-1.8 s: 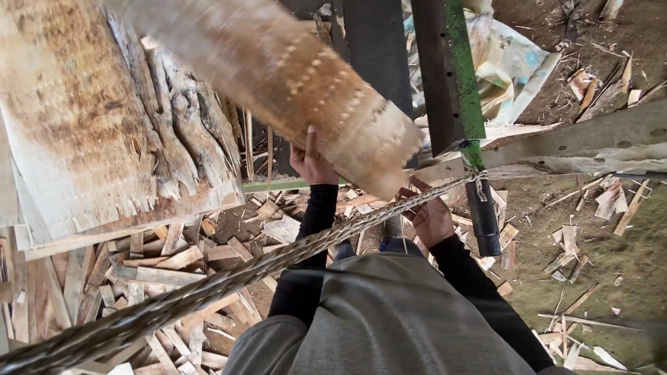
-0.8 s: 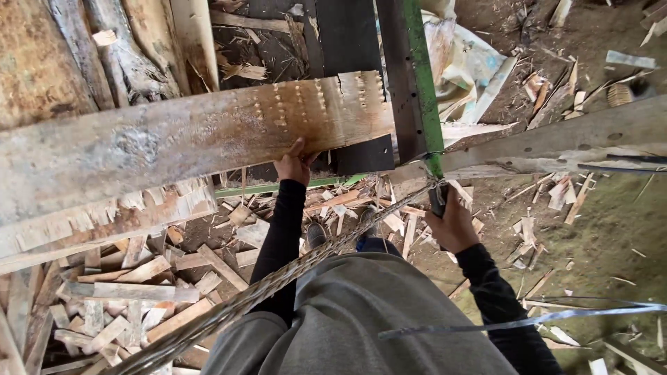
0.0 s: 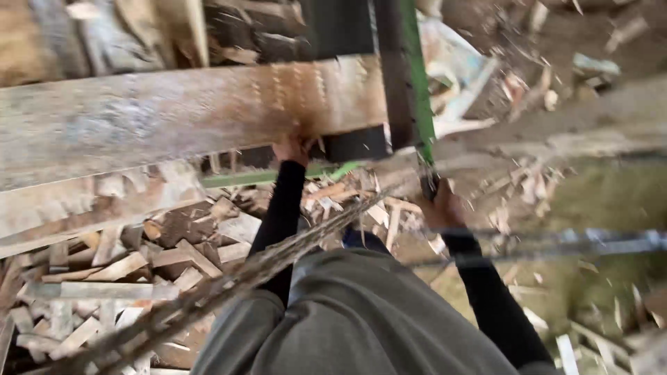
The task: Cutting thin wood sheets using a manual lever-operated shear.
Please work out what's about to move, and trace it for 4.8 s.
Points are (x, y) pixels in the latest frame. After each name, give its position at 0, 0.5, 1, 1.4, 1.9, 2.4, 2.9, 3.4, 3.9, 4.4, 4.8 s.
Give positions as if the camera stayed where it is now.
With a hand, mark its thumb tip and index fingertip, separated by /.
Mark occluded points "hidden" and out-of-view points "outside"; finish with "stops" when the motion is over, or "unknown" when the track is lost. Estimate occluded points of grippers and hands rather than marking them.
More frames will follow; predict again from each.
long narrow veneer strip with dotted marks: (130, 123) (138, 119) (134, 137) (121, 172) (85, 186) outside stops
green shear blade lever with black handle: (404, 73) (424, 59) (424, 50) outside stops
left hand: (296, 121)/(296, 121) (303, 127)/(304, 124) (306, 143)/(306, 138) (281, 194)/(278, 190) (243, 231)/(245, 228) outside (122, 243)/(115, 239) (54, 214)/(66, 210) (41, 234)/(60, 235) (53, 229)/(61, 238) (127, 196)/(90, 182)
right hand: (421, 199)/(439, 183) (444, 196)/(463, 178) (451, 188)/(466, 182) (413, 192)/(410, 186) (344, 197)/(340, 190) outside (294, 224)/(289, 217) (339, 225)/(335, 223) (330, 216)/(325, 214) (320, 216)/(318, 212) (313, 213)/(312, 209)

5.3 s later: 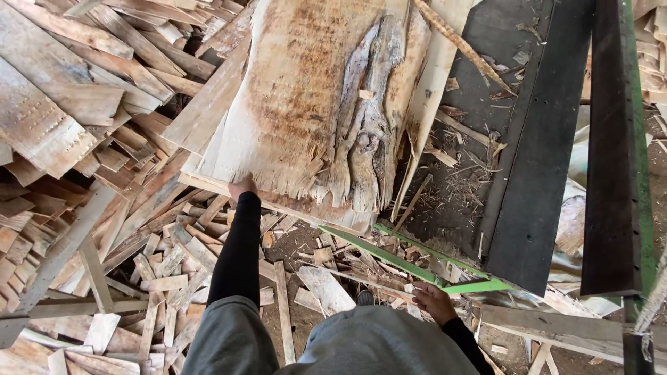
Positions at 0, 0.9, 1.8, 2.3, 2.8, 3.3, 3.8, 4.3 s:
wide brown-stained veneer sheet: (292, 89) (292, 89) (292, 89) (283, 84) (283, 87) (286, 82) (294, 78) (286, 72)
left hand: (251, 170)/(237, 182) (244, 162)/(244, 166) (247, 168)/(251, 171) (249, 173)/(249, 172) (251, 176)/(250, 174) (257, 173)/(253, 174) (259, 170)/(266, 170) (245, 146)/(246, 151)
right hand: (416, 289)/(412, 283) (410, 296)/(409, 291) (301, 189)/(312, 183) (293, 183)/(304, 164) (294, 179)/(295, 170) (316, 152)/(340, 140) (316, 153)/(339, 146) (309, 140)/(333, 132)

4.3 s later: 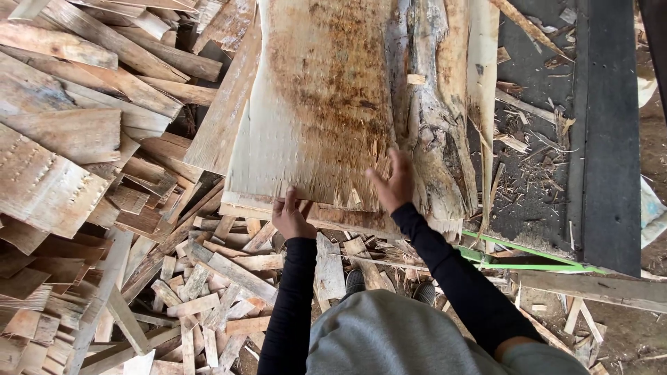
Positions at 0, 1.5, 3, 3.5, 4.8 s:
wide brown-stained veneer sheet: (323, 83) (335, 85) (149, 124) (153, 151) (288, 110)
tapered veneer sheet with jagged edge: hidden hidden (340, 118) (418, 113) (511, 212)
left hand: (289, 189)/(291, 194) (294, 242)/(276, 215) (197, 264)/(203, 252) (177, 287)/(179, 276) (241, 237)/(247, 227)
right hand: (369, 168)/(391, 151) (412, 153)/(412, 147) (409, 218)/(432, 215) (514, 216)/(509, 211) (530, 359)/(523, 350)

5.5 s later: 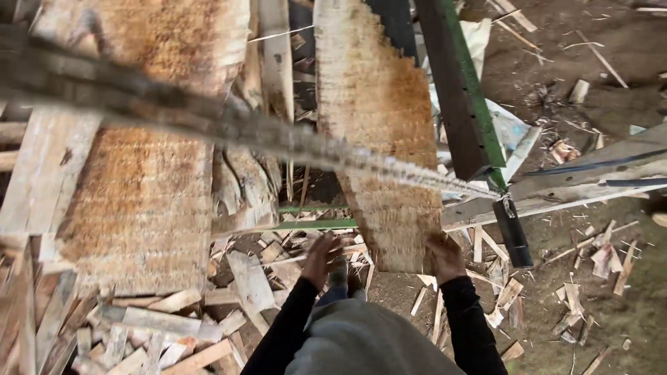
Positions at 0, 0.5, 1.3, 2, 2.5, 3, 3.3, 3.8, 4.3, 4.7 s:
green shear blade lever with black handle: (459, 89) (459, 89) (459, 89) (467, 83) (481, 84) (485, 93) (489, 96) (493, 92) (450, 111) (473, 101)
tapered veneer sheet with jagged edge: (377, 120) (380, 110) (343, 100) (347, 116) (355, 124) (356, 147) (379, 129) (372, 135) stops
left hand: (328, 236)/(330, 233) (362, 204)/(371, 203) (364, 179)/(363, 166) (310, 244)/(308, 234) (303, 263)/(304, 259) (307, 267)/(323, 260) (328, 244)/(349, 249) (340, 253)/(338, 245) stops
right hand: (428, 241)/(428, 235) (450, 247)/(444, 237) (434, 250)/(430, 236) (493, 232)/(485, 226) (515, 232)/(501, 212) (523, 239)/(507, 220) (519, 244)/(507, 223) (527, 250)/(519, 237) (455, 254)/(462, 251) (486, 242)/(492, 244)

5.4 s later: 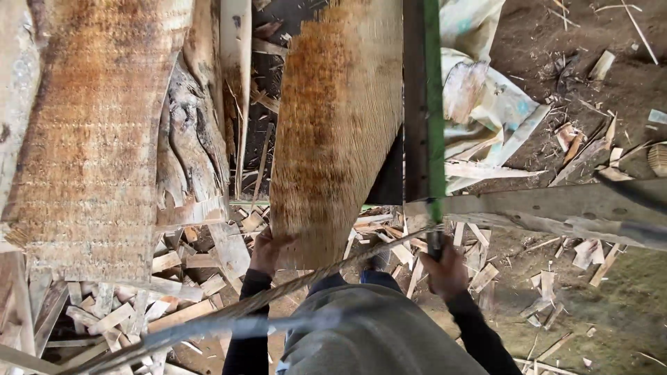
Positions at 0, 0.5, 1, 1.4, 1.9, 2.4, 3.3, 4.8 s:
green shear blade lever with black handle: (423, 104) (415, 89) (423, 77) (423, 81) (424, 74) (420, 78) (426, 88) (429, 67)
tapered veneer sheet with jagged edge: (336, 125) (322, 120) (317, 127) (321, 117) (316, 104) (301, 84) (355, 79) (338, 61)
left hand: (288, 236)/(291, 229) (277, 250)/(281, 245) (267, 273)/(267, 265) (274, 239)/(265, 229) (316, 213)/(297, 190) (293, 165)/(295, 170) (342, 132)/(340, 135) (323, 137)/(322, 133)
right hand: (422, 250)/(434, 235) (421, 247)/(430, 244) (434, 252)/(445, 240) (423, 249)/(435, 241) (428, 243)/(440, 240) (427, 239)/(441, 236) (428, 235)/(445, 218) (429, 239)/(441, 240)

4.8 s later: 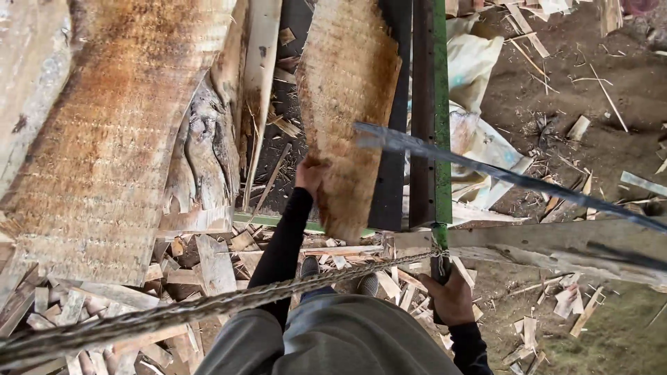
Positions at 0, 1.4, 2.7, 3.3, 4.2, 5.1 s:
green shear blade lever with black handle: (430, 115) (427, 108) (439, 137) (446, 146) (448, 120) (452, 133)
tapered veneer sheet with jagged edge: (347, 99) (226, 155) (197, 173) (248, 147) (253, 149) (280, 137)
left hand: (326, 166)/(325, 163) (229, 252)/(239, 254) (183, 230)/(185, 225) (223, 178)/(222, 174) (224, 184)/(228, 180) (243, 171)/(217, 166)
right hand: (421, 275)/(433, 276) (424, 273)/(436, 272) (436, 275)/(447, 275) (453, 274)/(463, 269) (447, 270)/(456, 277) (450, 259)/(457, 268)

